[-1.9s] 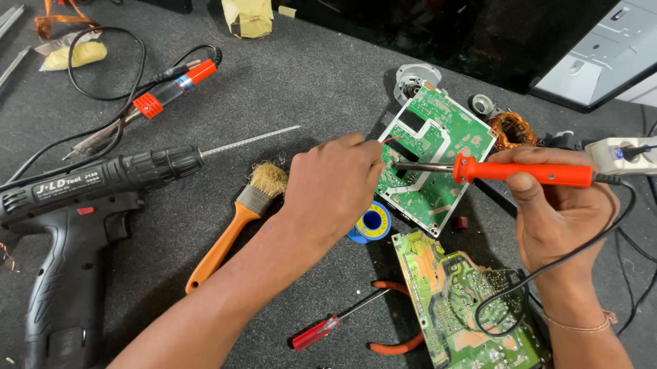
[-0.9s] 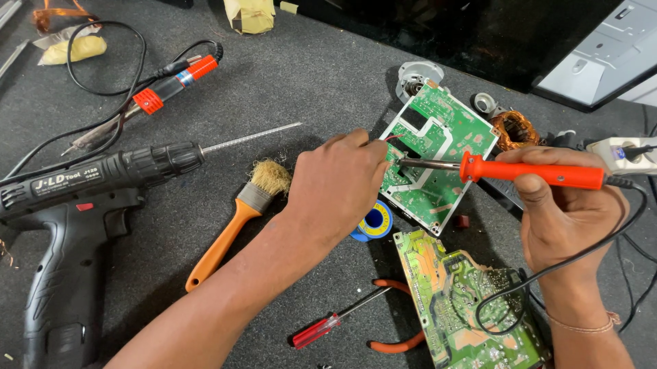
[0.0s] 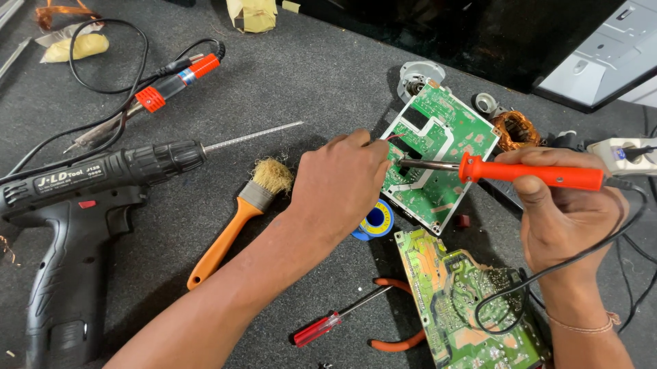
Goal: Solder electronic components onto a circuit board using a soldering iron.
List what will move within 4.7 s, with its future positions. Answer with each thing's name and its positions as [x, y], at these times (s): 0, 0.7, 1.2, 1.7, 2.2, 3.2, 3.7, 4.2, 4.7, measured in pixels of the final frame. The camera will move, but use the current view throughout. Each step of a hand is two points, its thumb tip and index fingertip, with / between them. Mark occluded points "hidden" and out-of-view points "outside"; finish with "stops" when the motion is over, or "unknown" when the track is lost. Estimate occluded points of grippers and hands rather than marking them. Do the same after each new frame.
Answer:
orange-handled soldering iron: [505, 171] [503, 172] [503, 172] [503, 172] [503, 173] [500, 173] [503, 174] [510, 175] [521, 176]
left hand: [387, 163]/[371, 168] [386, 162]/[373, 166] [387, 163]/[376, 165] [388, 164]/[375, 167] [386, 162]/[375, 166] [388, 165]/[377, 168] [387, 162]/[377, 165] [387, 161]/[372, 165] [372, 154]/[359, 165]
right hand: [525, 173]/[532, 164] [519, 177]/[529, 166] [522, 173]/[529, 166] [519, 175]/[529, 168] [522, 176]/[529, 167] [517, 179]/[528, 167] [522, 179]/[530, 167] [530, 178]/[540, 170] [539, 182]/[548, 176]

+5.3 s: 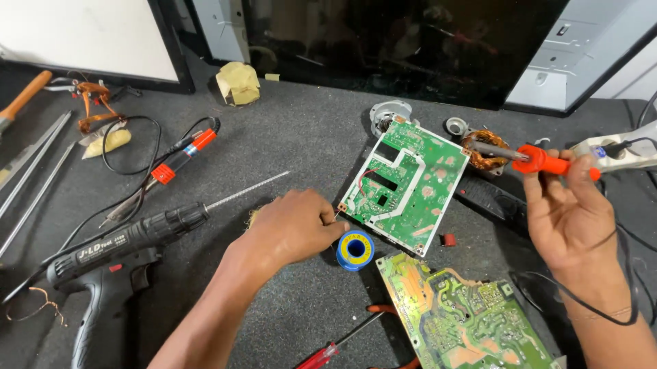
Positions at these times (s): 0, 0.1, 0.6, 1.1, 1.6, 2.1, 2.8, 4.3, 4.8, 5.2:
orange-handled soldering iron: [536, 160] [538, 160] [534, 166] [531, 173] [522, 175] stops
left hand: [347, 226]/[317, 244] [345, 221]/[327, 237] [336, 212]/[319, 228] [338, 190]/[326, 195] [351, 191]/[340, 203] [356, 193]/[344, 208] [359, 193]/[347, 199] [376, 188]/[339, 210] [339, 182]/[338, 194] [350, 177]/[335, 201]
right hand: [584, 160]/[568, 158] [588, 159]/[568, 156] [584, 163]/[565, 158] [579, 165]/[563, 161] [571, 165]/[554, 161] [570, 166]/[554, 160] [574, 165]/[559, 158] [571, 166]/[555, 163] [575, 165]/[558, 161] [576, 164]/[559, 158]

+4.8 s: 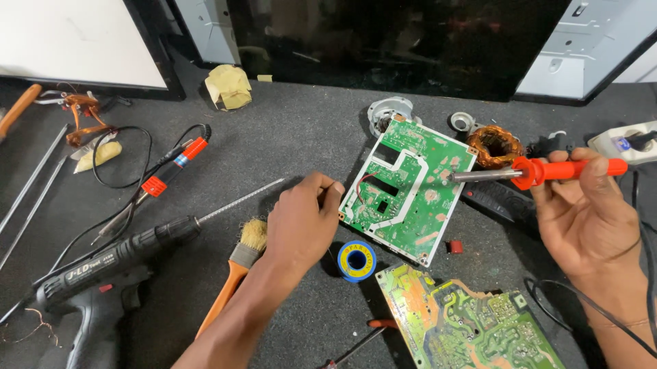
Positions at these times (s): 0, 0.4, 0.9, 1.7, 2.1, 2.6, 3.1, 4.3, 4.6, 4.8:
orange-handled soldering iron: [537, 172] [538, 170] [546, 168] [647, 145] [622, 150] [611, 153] [604, 155] [578, 161] [577, 161] [565, 167]
green circuit board with white border: [408, 189] [408, 189] [408, 181] [446, 208] [439, 223] [433, 221] stops
blue and yellow solder wire spool: [356, 260] [356, 260] [356, 260] hidden hidden hidden hidden [367, 254] stops
left hand: [335, 188]/[335, 200] [345, 184]/[331, 210] [365, 194]/[354, 206] [413, 248]/[404, 239] [430, 307]/[407, 273] [410, 258]/[412, 250] [406, 237]/[410, 236] [361, 202]/[377, 173] [363, 218]/[359, 227] [365, 223]/[359, 233]
right hand: [596, 164]/[577, 158] [597, 162]/[577, 155] [605, 161]/[588, 155] outside outside outside outside [651, 156]/[630, 149] [651, 155]/[630, 150] [632, 163]/[617, 153]

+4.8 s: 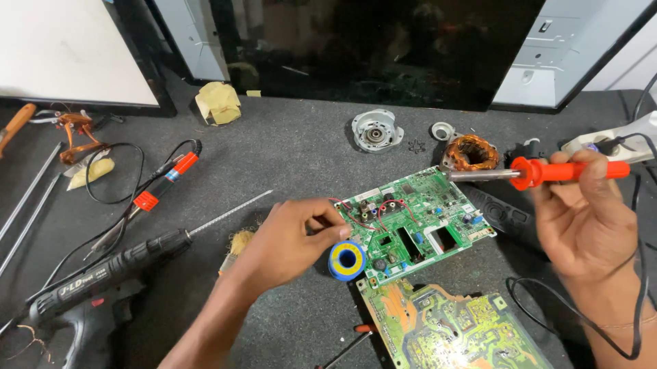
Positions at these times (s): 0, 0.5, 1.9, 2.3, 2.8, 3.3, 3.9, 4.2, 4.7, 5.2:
orange-handled soldering iron: [536, 172] [497, 193] [473, 210] [474, 210] [476, 209] [474, 211] stops
left hand: [349, 229]/[344, 240] [366, 218]/[365, 224] [365, 231]/[359, 235] [365, 233]/[361, 235] [365, 231]/[358, 236] [362, 230]/[357, 235] [362, 233]/[357, 235] stops
right hand: [594, 168]/[582, 159] [535, 183]/[523, 174] [503, 204]/[493, 194] [504, 207]/[497, 196] [506, 205]/[500, 193] [502, 209]/[498, 196] [498, 211]/[492, 202] [496, 211]/[492, 201] [498, 210]/[494, 199] [501, 209]/[495, 197]

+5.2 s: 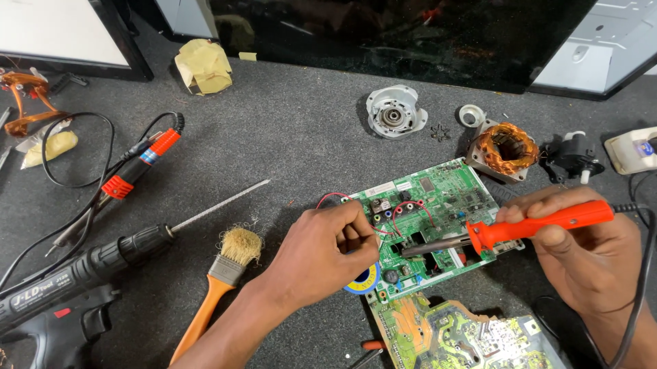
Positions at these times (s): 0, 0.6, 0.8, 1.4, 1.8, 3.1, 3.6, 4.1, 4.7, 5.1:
right hand: [547, 231]/[538, 214] [534, 220]/[531, 207] [537, 219]/[529, 205] [551, 220]/[539, 204] [550, 228]/[546, 199] [555, 227]/[578, 187] [552, 232]/[572, 195] [550, 233]/[568, 200] stops

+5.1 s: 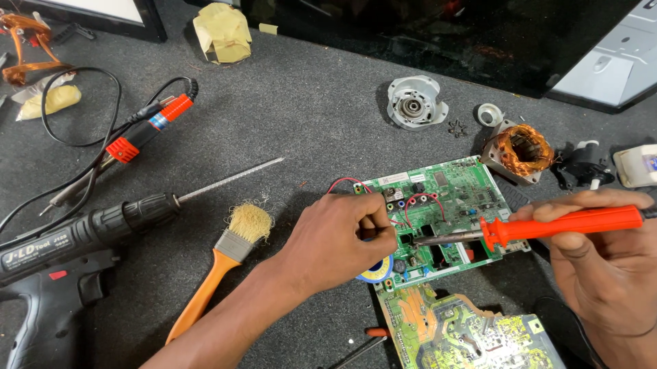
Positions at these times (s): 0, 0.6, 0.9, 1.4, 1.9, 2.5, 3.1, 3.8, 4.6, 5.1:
left hand: [385, 237]/[378, 238] [385, 237]/[378, 239] [386, 237]/[377, 240] [385, 239]/[375, 240] [385, 239]/[373, 242] [385, 240]/[374, 244] [384, 243]/[373, 246] [384, 244]/[373, 248] stops
right hand: [565, 235]/[583, 204] [566, 236]/[584, 203] [570, 235]/[589, 203] [574, 238]/[592, 202] [567, 236]/[587, 203] [566, 235]/[586, 203] [570, 235]/[587, 201] [568, 234]/[587, 202] [566, 236]/[586, 204] [579, 240]/[596, 199]

